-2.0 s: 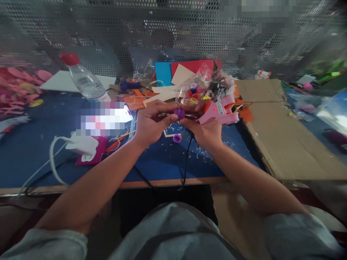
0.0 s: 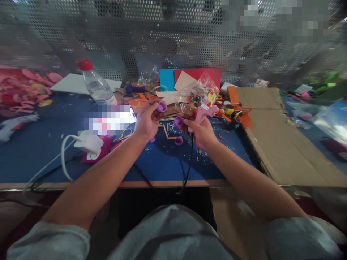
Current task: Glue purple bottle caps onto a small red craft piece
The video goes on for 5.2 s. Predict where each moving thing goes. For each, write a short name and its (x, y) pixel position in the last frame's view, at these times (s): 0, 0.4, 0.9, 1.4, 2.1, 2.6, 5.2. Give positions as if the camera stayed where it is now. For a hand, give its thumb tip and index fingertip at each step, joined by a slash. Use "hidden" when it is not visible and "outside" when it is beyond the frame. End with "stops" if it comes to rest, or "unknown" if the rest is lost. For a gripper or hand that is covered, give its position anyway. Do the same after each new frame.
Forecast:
pink hot glue gun: (205, 113) (206, 113) (207, 113) (208, 113) (204, 115) (204, 114) (226, 138)
purple bottle cap: (162, 107) (165, 111) (169, 114) (173, 121) (180, 123) (181, 124) (164, 115)
purple bottle cap: (178, 121) (180, 120) (182, 121) (184, 122) (182, 123) (183, 124) (173, 132)
left hand: (158, 101)/(159, 102) (163, 108)/(163, 105) (167, 112)/(167, 108) (173, 126)/(178, 121) (183, 132)/(184, 118) (182, 132)/(185, 118) (164, 113)/(164, 105)

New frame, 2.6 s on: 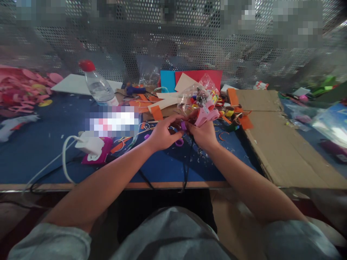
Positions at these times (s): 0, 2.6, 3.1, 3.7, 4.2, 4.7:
pink hot glue gun: (206, 116) (227, 139) stops
purple bottle cap: (182, 126) (165, 116) (165, 114) (165, 115) (169, 120) (179, 116)
purple bottle cap: (184, 126) (174, 133) (174, 133) (174, 133) (175, 132) (183, 118)
left hand: (183, 133)/(186, 120) (165, 114)/(165, 107) (163, 112)/(163, 106) (163, 115)/(166, 108) (167, 117)/(173, 116) (181, 122)/(179, 115)

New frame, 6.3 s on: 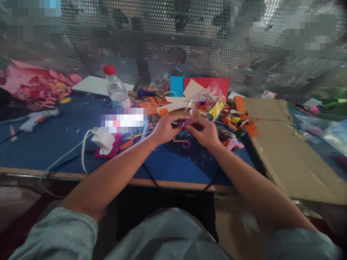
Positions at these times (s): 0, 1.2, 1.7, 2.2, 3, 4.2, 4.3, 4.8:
purple bottle cap: (184, 123) (180, 123) (180, 123) (176, 121) (173, 112) (177, 112) stops
purple bottle cap: (188, 123) (188, 123) (187, 123) (188, 122) (181, 135) stops
red and black utility knife: hidden hidden hidden hidden (203, 142) (194, 129) stops
left hand: (188, 128)/(190, 119) (187, 126)/(189, 119) (186, 125)/(190, 118) (184, 124)/(186, 118) (174, 112)/(175, 108) (180, 113)/(179, 109) stops
right hand: (184, 127)/(187, 127) (184, 125)/(189, 126) (186, 124)/(190, 127) (187, 123)/(189, 126) (195, 136)/(194, 132) (189, 130)/(185, 117) stops

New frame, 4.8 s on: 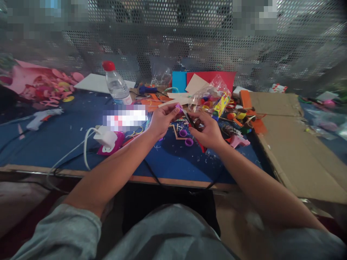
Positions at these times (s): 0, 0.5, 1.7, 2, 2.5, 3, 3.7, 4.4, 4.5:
purple bottle cap: (179, 107) (180, 109) (179, 109) (185, 115) (188, 117) stops
red and black utility knife: (195, 129) (196, 129) (196, 131) (200, 133) (201, 134) (201, 134) (201, 134) (205, 134) (205, 134)
left hand: (182, 108)/(180, 105) (185, 112)/(181, 107) (183, 109)/(179, 107) (188, 115)/(186, 111) (192, 121)/(190, 115) stops
right hand: (190, 128)/(187, 116) (189, 127)/(187, 116) (191, 125)/(189, 113) (196, 120)/(192, 115) (188, 121)/(192, 122) (188, 120)/(192, 123) (190, 123)/(191, 123) (195, 114)/(197, 120) (193, 116)/(194, 120)

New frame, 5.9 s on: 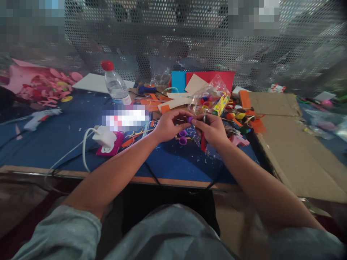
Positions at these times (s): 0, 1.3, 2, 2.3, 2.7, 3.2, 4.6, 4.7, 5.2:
right hand: (189, 119)/(194, 122) (189, 119)/(195, 122) (203, 107)/(204, 118) (188, 120)/(192, 122) stops

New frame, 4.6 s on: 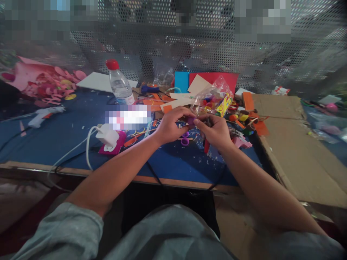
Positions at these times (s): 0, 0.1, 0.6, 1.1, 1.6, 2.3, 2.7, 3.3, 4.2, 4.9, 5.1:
red and black utility knife: (207, 141) (207, 141) (207, 142) (207, 140) (207, 145) (205, 128) (205, 127) (208, 129) (207, 140) (211, 142) (212, 143)
right hand: (191, 120)/(196, 123) (190, 121)/(196, 123) (191, 119)/(196, 124) (193, 120)/(196, 124) (198, 127)/(197, 127) (198, 125)/(196, 126) (198, 125)/(196, 127) (196, 124)/(195, 126) (194, 123)/(197, 124) (192, 126)/(197, 125) (192, 126)/(197, 127)

